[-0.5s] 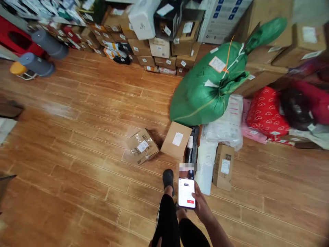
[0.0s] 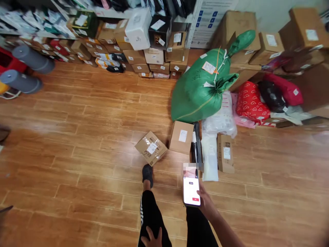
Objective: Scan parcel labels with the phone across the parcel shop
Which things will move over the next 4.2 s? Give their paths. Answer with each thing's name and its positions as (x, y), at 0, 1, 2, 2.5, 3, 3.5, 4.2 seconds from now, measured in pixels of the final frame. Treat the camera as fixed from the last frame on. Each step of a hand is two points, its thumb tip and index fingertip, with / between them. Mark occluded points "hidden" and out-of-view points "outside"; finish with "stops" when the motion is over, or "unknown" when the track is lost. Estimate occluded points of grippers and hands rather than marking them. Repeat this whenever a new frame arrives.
smartphone: (191, 185) (164, 169) (151, 146) (151, 146) (151, 146) (151, 146) (160, 152)
taped cardboard box with black print and handwriting: (152, 148) (152, 148) (152, 148) (152, 148) (152, 148) (152, 148) (155, 142)
right hand: (197, 190)/(195, 179) (166, 171)/(167, 166) (154, 146)/(153, 144) (154, 146)/(153, 144) (154, 146)/(153, 144) (154, 146)/(153, 144) (162, 152)/(161, 150)

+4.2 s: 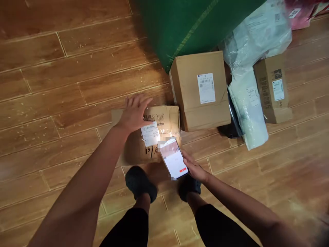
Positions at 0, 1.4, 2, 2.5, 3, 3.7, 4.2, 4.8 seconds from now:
smartphone: (174, 158) (168, 165) stops
left hand: (152, 122)/(151, 101) (156, 127)/(159, 125) (157, 127)/(158, 127) (158, 126)/(158, 125) (158, 127)/(156, 126) (155, 129)/(154, 129) (157, 127)/(156, 128) (157, 124)/(155, 121)
right hand: (182, 160)/(174, 150) (171, 165)/(165, 157) (171, 165)/(164, 156) (171, 165)/(164, 157) (171, 167)/(165, 158) stops

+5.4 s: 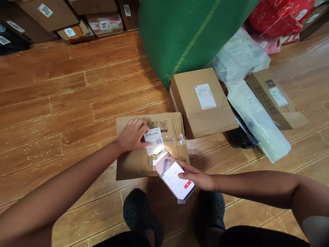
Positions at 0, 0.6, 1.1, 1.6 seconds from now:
smartphone: (175, 176) (160, 177) stops
left hand: (151, 144)/(146, 134) (133, 152)/(127, 155) stops
right hand: (178, 176)/(170, 166) (170, 172)/(160, 161) (171, 176)/(160, 163) (170, 181)/(161, 164)

